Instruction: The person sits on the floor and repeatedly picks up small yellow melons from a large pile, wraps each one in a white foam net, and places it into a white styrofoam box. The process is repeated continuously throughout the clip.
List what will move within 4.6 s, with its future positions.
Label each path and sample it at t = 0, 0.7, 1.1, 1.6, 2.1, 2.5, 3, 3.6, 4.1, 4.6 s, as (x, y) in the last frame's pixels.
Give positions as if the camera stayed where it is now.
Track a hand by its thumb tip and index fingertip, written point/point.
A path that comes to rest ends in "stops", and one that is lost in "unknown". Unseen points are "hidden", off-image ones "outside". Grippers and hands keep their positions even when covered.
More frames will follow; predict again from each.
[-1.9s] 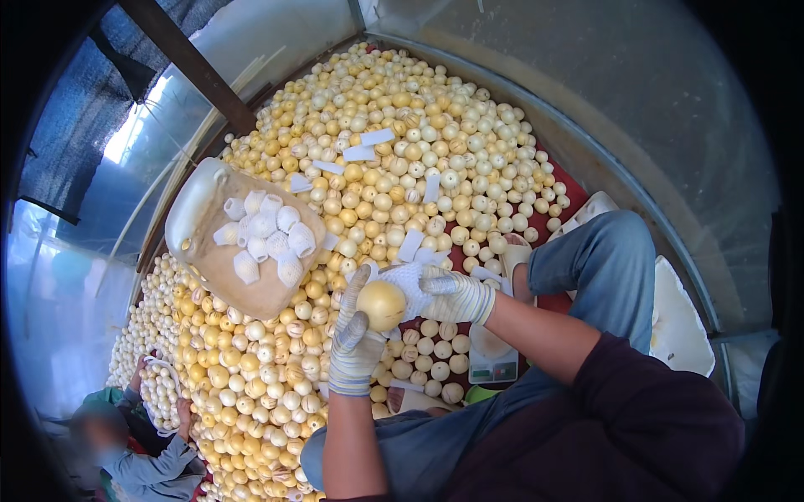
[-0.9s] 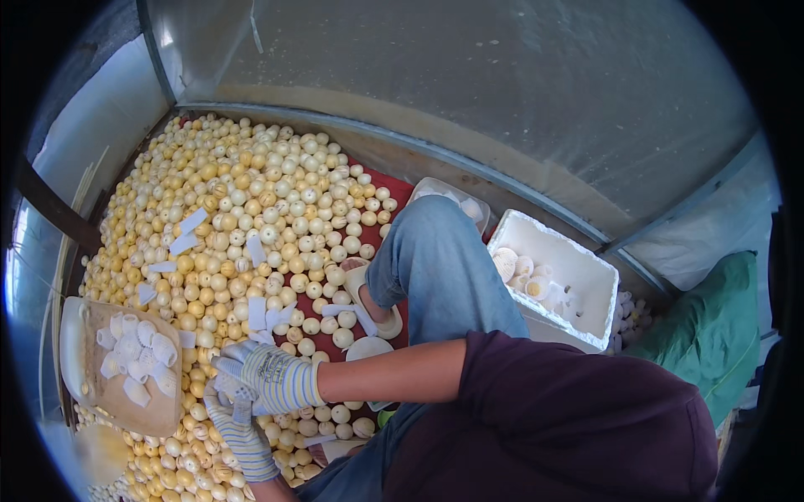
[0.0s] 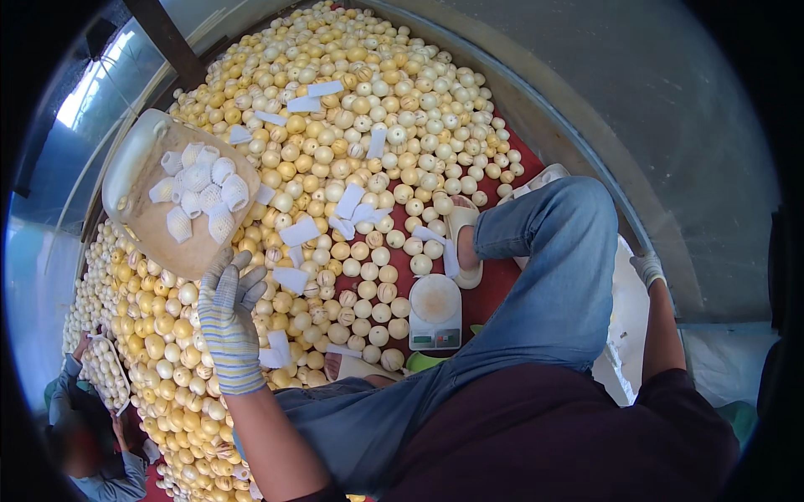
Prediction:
white foam net: (450, 257) (445, 261) (359, 206) (320, 261) (326, 269) (336, 273) (335, 272) (338, 269) (332, 285) (298, 258)
left hand: (228, 269)/(230, 251) (245, 263)/(246, 251) (282, 257)/(271, 241) (316, 271)/(299, 242) (311, 278)/(314, 263) (320, 282)/(321, 267) (320, 277)/(323, 265) (324, 268)/(327, 260) (320, 282)/(322, 276) (288, 263)/(283, 248)
right hand: (632, 259)/(638, 249) (449, 272)/(450, 268) (373, 196)/(369, 185) (340, 260)/(341, 253) (360, 260)/(361, 253) (437, 218)/(440, 199) (452, 190)/(447, 201) (481, 190)/(472, 197) (478, 178)/(484, 172) (398, 148)/(402, 144)

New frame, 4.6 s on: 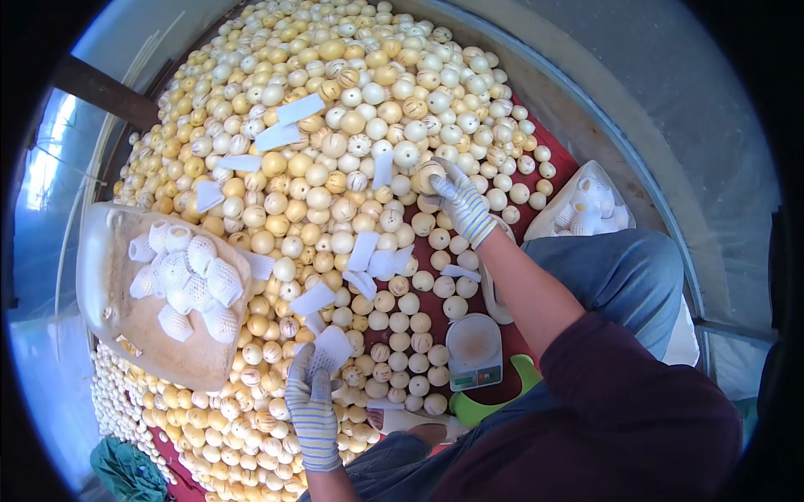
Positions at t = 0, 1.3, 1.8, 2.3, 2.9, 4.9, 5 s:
white foam net: (330, 351) (341, 400) (605, 244) (603, 213) hidden hidden hidden
yellow melon: (430, 177) (339, 404) (606, 247) hidden hidden hidden hidden
white foam net: (363, 250) (363, 250) (363, 250) (363, 250) (363, 250) (365, 342) (363, 345)
left hand: (323, 370)/(310, 345) (345, 398)/(297, 359) (325, 456)/(300, 391) (302, 390)/(293, 367) (288, 385)/(288, 360) (356, 363)/(348, 339) (354, 363)/(348, 341)
right hand: (433, 177)/(432, 160) (362, 429)/(312, 409) (595, 303)/(606, 192) (596, 213)/(603, 210) (399, 188)/(383, 174) (460, 188)/(457, 192) (467, 180)/(464, 185)

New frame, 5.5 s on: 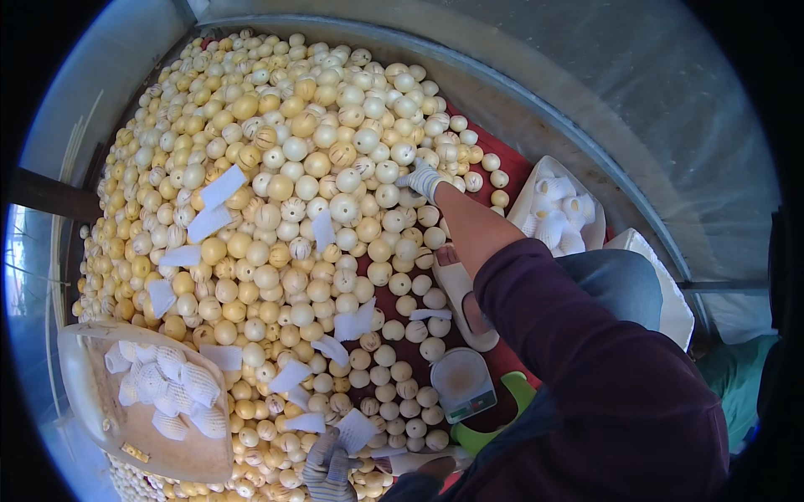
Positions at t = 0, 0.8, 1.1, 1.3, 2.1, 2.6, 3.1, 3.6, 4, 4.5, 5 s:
white foam net: (354, 430) (311, 403) (329, 417) (324, 410) (300, 419) (200, 398) (125, 367) stops
yellow melon: hidden (311, 333) (308, 415) (311, 427) (300, 420) (202, 399) (125, 367) stops
white foam net: (353, 323) (353, 323) (353, 323) (353, 323) (353, 323) (353, 323) (353, 323) (353, 323) (335, 344) (313, 467) (315, 471)
left hand: (339, 453)/(331, 436) (298, 474)/(282, 438) outside/(278, 470) outside/(273, 500) (309, 480)/(265, 457) (309, 478)/(274, 463) outside/(231, 500) outside/(253, 498) (282, 493)/(259, 479) (298, 472)/(262, 459) outside/(275, 475)
right hand: (386, 185)/(403, 165) (324, 407)/(281, 353) outside/(285, 488) outside/(280, 474) outside (360, 404)/(366, 387) (291, 374)/(289, 350) (374, 332)/(365, 298) (347, 333)/(352, 324) (331, 474)/(323, 460) (326, 455)/(320, 447)

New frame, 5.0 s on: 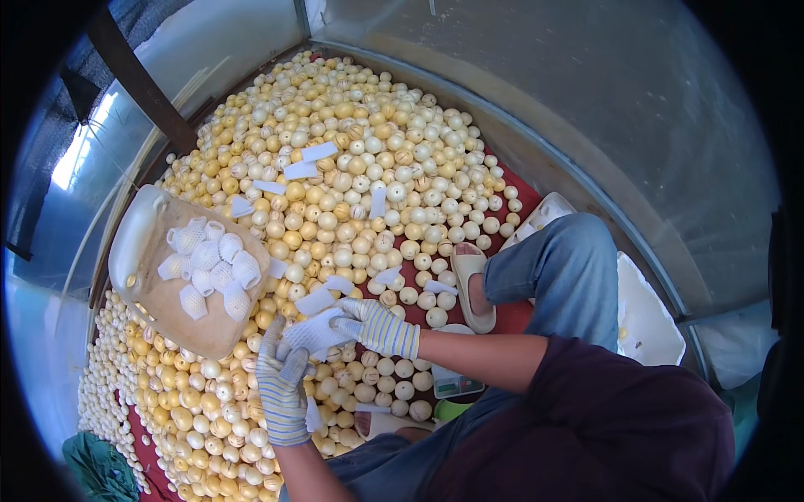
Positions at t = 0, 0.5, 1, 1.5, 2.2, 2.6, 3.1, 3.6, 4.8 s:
white foam net: (317, 333) (345, 339) (353, 335) (354, 340) (336, 337) (303, 318) (310, 305) (323, 301) hidden
yellow melon: hidden hidden hidden hidden (397, 236) (369, 231) (298, 328) (317, 324) hidden
left hand: (306, 350)/(284, 320) (333, 347)/(330, 334) (340, 352)/(339, 333) (347, 356)/(345, 337) (335, 354)/(329, 333) (301, 336)/(289, 319) (292, 334)/(281, 311) (323, 338)/(287, 300) (328, 325)/(308, 305)
right hand: (331, 324)/(328, 321) (385, 281)/(384, 277) (431, 235)/(429, 226) (426, 234)/(423, 222) (399, 245)/(404, 226) (365, 246)/(368, 225) (320, 309)/(300, 274) (335, 308)/(320, 280) (483, 207)/(487, 202)

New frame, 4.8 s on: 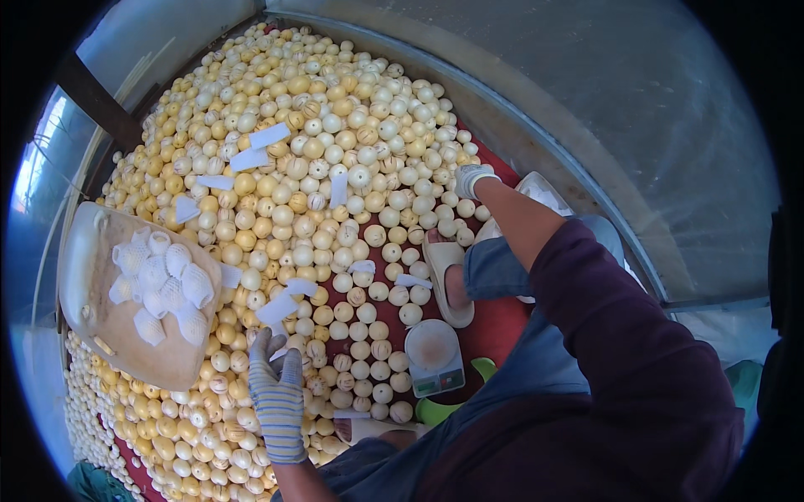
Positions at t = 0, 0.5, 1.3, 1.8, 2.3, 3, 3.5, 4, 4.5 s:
white foam net: (362, 267) (352, 273) (338, 300) (304, 341) (305, 349) (325, 359) (299, 346) (290, 364) (275, 357)
pale yellow melon: hidden hidden hidden hidden hidden hidden (358, 232) (279, 358) (278, 383)
left hand: (294, 352)/(269, 328) (288, 355)/(267, 336) (291, 361)/(271, 341) (289, 361)/(265, 336) (301, 369)/(276, 337) (312, 373)/(304, 349) (297, 366)/(282, 343) (265, 369)/(264, 343) (263, 430)/(236, 350)
right hand: (459, 191)/(462, 184) (368, 262)/(372, 257) (348, 306)/(354, 284) (324, 335)/(317, 322) (299, 339)/(290, 328) (377, 244)/(374, 226) (354, 247)/(357, 221) (296, 383)/(255, 343) (309, 354)/(266, 340)

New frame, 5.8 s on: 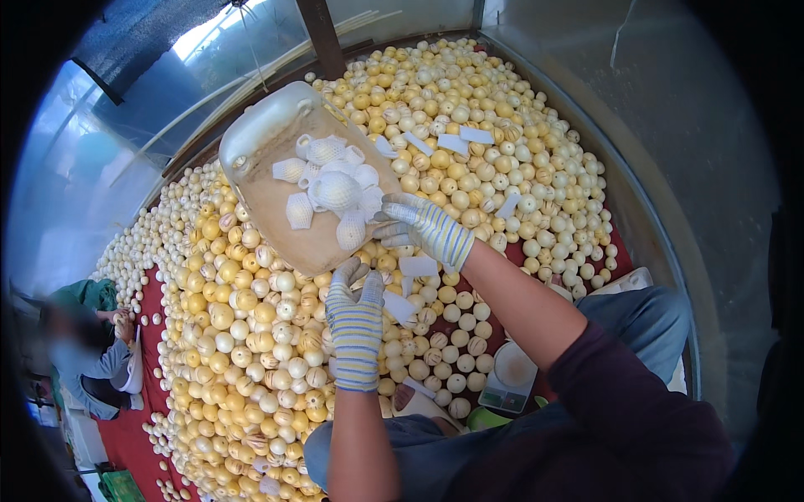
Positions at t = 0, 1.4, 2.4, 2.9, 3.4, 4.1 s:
white foam net: (398, 307) (418, 304) (422, 315) (423, 316) (423, 272) (457, 274)
yellow melon: hidden hidden hidden hidden (469, 268) (457, 282)
left hand: (376, 271)/(358, 259) (412, 299)/(402, 271) (439, 307)/(437, 286) (436, 305)/(435, 284) (452, 296)/(439, 255) (454, 290)/(441, 249)
right hand: (390, 207)/(384, 205) (444, 312)/(440, 301) (476, 280)/(474, 273) (528, 274)/(524, 266) (476, 249)/(463, 260) (492, 275)/(456, 258)

